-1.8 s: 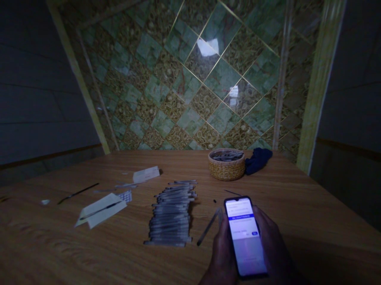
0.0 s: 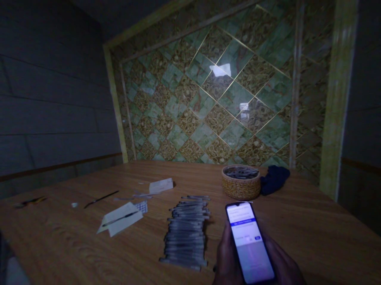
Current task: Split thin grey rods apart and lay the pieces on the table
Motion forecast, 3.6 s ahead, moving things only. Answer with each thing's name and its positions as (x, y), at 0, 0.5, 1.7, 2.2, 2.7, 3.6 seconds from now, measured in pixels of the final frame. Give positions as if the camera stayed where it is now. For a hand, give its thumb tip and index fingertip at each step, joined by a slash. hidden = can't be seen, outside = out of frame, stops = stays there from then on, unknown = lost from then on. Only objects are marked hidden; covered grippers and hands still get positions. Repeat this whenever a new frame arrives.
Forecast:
black smartphone: (249, 241) (241, 233) (240, 240) (240, 240) (246, 245) (252, 252)
left hand: (232, 220)/(245, 220) (226, 212)/(242, 221) (228, 220)/(241, 224) (229, 220)/(243, 224) (232, 223)/(246, 228) (237, 225)/(253, 228)
right hand: (262, 251)/(256, 233) (257, 258)/(255, 237) unknown

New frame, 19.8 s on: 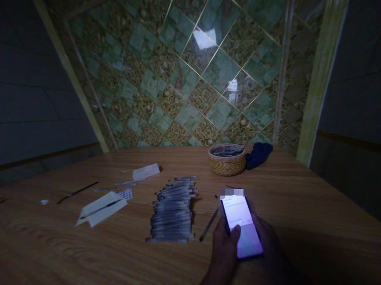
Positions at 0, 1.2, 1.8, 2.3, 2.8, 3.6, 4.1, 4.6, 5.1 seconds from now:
left hand: (239, 226)/(234, 211) (240, 225)/(235, 214) (240, 226)/(236, 215) (240, 225)/(236, 214) (237, 224)/(234, 213) (237, 223)/(232, 211) (235, 223)/(232, 213) (231, 220)/(227, 215) (232, 220)/(229, 214)
right hand: (252, 214)/(242, 217) (247, 217)/(242, 216) (250, 217)/(243, 219) (254, 215)/(245, 219) (254, 211)/(242, 218) (254, 214)/(242, 219) (251, 212)/(241, 220) (248, 236)/(243, 220) (252, 215)/(241, 219)

